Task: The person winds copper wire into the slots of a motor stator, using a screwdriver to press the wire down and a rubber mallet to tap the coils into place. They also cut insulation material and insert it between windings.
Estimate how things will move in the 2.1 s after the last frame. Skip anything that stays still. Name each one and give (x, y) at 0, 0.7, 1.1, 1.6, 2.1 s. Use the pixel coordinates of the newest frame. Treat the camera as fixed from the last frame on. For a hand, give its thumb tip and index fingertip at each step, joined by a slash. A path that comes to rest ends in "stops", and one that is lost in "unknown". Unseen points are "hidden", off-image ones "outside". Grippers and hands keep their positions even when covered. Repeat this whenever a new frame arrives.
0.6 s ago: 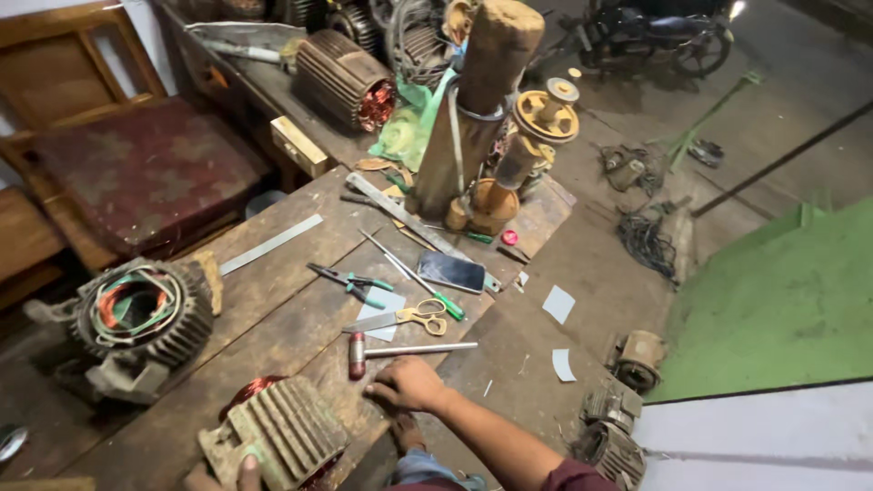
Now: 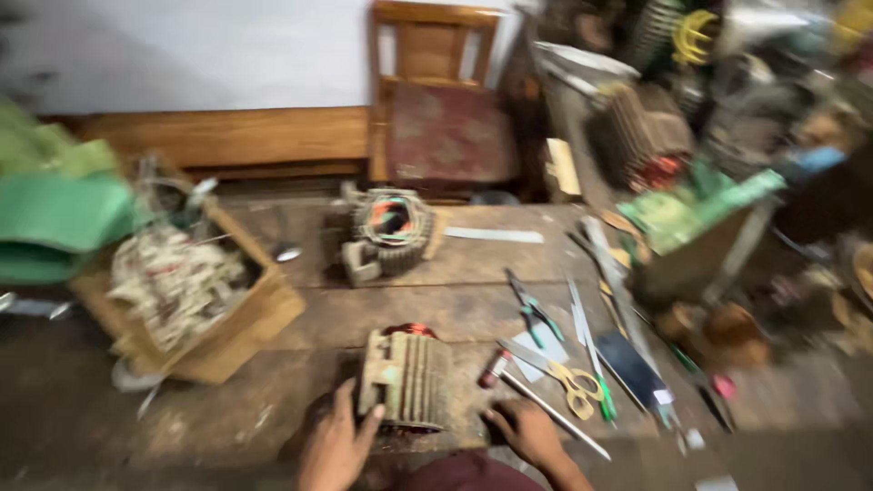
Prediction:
left hand: (376, 408)/(348, 379) (372, 434)/(340, 412) (360, 412)/(333, 388) (382, 387)/(361, 347) (381, 389)/(362, 351)
right hand: (488, 416)/(497, 418) (486, 403)/(497, 401) (484, 394)/(500, 402) stops

